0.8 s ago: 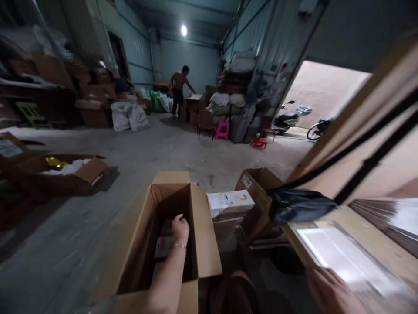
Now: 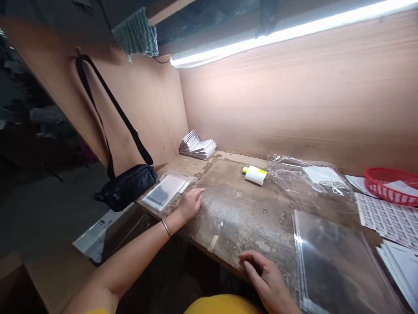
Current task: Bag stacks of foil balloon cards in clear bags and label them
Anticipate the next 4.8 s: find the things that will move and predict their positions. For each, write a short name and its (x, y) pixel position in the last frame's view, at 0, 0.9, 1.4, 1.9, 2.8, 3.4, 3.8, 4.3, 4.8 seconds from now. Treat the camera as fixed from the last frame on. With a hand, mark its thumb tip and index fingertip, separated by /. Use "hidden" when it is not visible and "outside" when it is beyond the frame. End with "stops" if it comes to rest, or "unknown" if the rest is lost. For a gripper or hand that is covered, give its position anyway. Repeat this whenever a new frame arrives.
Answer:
stack of foil balloon cards: (206, 146) (205, 144) (206, 144) (206, 144) (207, 145) (211, 136) (234, 205) (243, 223) (243, 223)
left hand: (200, 197)/(205, 192) (201, 145)/(204, 140) (201, 146)/(205, 142) (201, 150)/(206, 144) (201, 152)/(208, 149) (202, 139)/(199, 129) (211, 199)/(217, 187) (216, 183)/(223, 181) (205, 153)/(206, 148)
right hand: (244, 261)/(238, 262) (209, 153)/(207, 149) unknown

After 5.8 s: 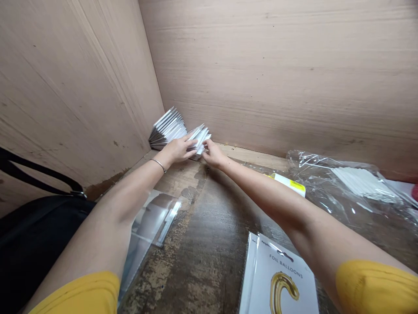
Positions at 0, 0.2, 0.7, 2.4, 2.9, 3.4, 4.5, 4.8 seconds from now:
stack of foil balloon cards: (280, 281) (280, 281) (280, 281) (280, 281) (280, 281) (254, 268) (294, 286) outside
small batch of foil balloon cards: (199, 137) (198, 137) (197, 135) (260, 204) outside outside hidden hidden
left hand: (194, 149)/(198, 141) (193, 147)/(200, 140) (190, 146)/(197, 139) (228, 214)/(251, 203) outside (239, 278)/(225, 248) outside outside
right hand: (204, 154)/(200, 144) (204, 154)/(199, 145) (204, 154)/(198, 143) (348, 111)/(320, 115) outside outside/(257, 305) outside/(367, 311) outside

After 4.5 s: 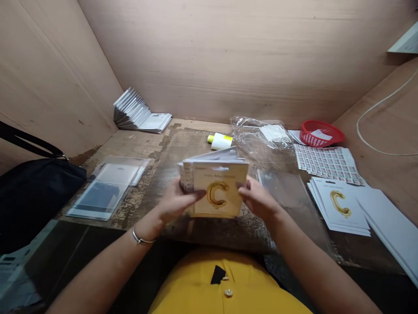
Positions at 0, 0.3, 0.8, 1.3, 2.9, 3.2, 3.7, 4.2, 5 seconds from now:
stack of foil balloon cards: (216, 187) (221, 205) (223, 199) (217, 210) (218, 197) (216, 195) (217, 204) (231, 226) outside
left hand: (206, 193)/(206, 181) (214, 217)/(202, 184) (219, 208)/(208, 185) (219, 217)/(205, 181) (208, 203)/(211, 192) (216, 210)/(205, 186) (221, 202)/(220, 191) (238, 212)/(239, 207) (291, 222)/(287, 221)
right hand: (230, 188)/(226, 173) (220, 209)/(218, 198) (216, 210)/(219, 199) (220, 208)/(221, 190) (224, 197)/(220, 180) (219, 210)/(218, 200) (236, 194)/(231, 183) (253, 206)/(244, 200) outside

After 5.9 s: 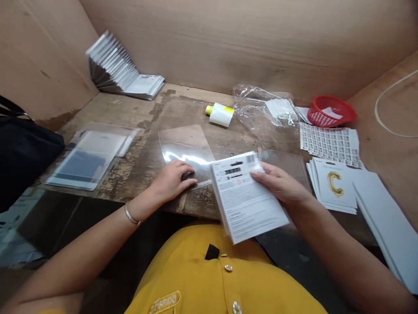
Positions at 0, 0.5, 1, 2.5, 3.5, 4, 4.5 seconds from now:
stack of foil balloon cards: (247, 196) (212, 202) (212, 203) (205, 198) (212, 200) (211, 204) (213, 204)
clear plastic bag: (186, 153) (184, 148) (184, 146) (183, 134) (195, 131) (187, 134) (186, 145)
left hand: (195, 177)/(194, 171) (188, 170)/(189, 171) (188, 168)/(190, 171) (184, 166)/(202, 161) (180, 164)/(174, 164) (176, 180)/(175, 173) (173, 181)/(174, 179)
right hand: (249, 173)/(241, 168) (210, 181)/(208, 179) (208, 183)/(208, 181) (204, 174)/(204, 151) (216, 176)/(217, 153) (214, 178)/(216, 158) (217, 180)/(214, 167)

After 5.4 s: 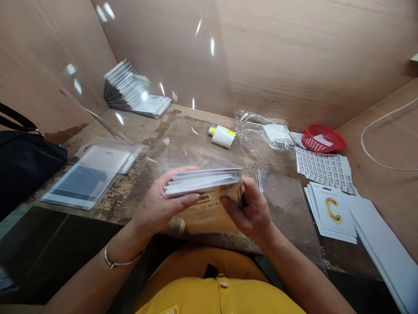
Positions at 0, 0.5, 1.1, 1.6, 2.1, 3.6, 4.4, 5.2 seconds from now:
stack of foil balloon cards: (204, 194) (214, 188) (217, 195) (215, 192) (208, 188) (204, 172) (209, 175) (206, 170)
clear plastic bag: (160, 96) (212, 122) (217, 186) (216, 185) (208, 195) (204, 180) (208, 183) (206, 179)
left hand: (201, 193)/(193, 174) (208, 200)/(205, 182) (207, 216)/(207, 190) (208, 205)/(207, 191) (204, 201)/(200, 198) (221, 244)/(219, 217) (201, 171)/(192, 156) (224, 241)/(221, 217)
right hand: (222, 198)/(224, 178) (231, 193)/(230, 178) (224, 215)/(224, 186) (226, 210)/(221, 198) (223, 200)/(221, 195) (205, 187)/(203, 184) (218, 198)/(218, 175) (219, 186)/(219, 189)

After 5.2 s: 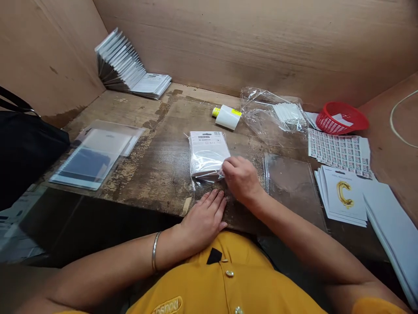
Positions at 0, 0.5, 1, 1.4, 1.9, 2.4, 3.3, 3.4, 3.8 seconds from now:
left hand: (227, 222)/(225, 200) (229, 223)/(227, 199) (202, 174)/(209, 167) (204, 183)/(212, 173) (199, 194)/(207, 191) (192, 201)/(205, 197) (193, 202)/(204, 197) (193, 202)/(205, 197) (197, 196)/(198, 196)
right hand: (223, 169)/(223, 173) (215, 168)/(214, 168) (228, 188)/(222, 178) (228, 184)/(220, 173) (223, 194)/(214, 186) (211, 204)/(209, 205) (205, 207)/(203, 204) (204, 206)/(203, 207) (252, 238)/(253, 246)

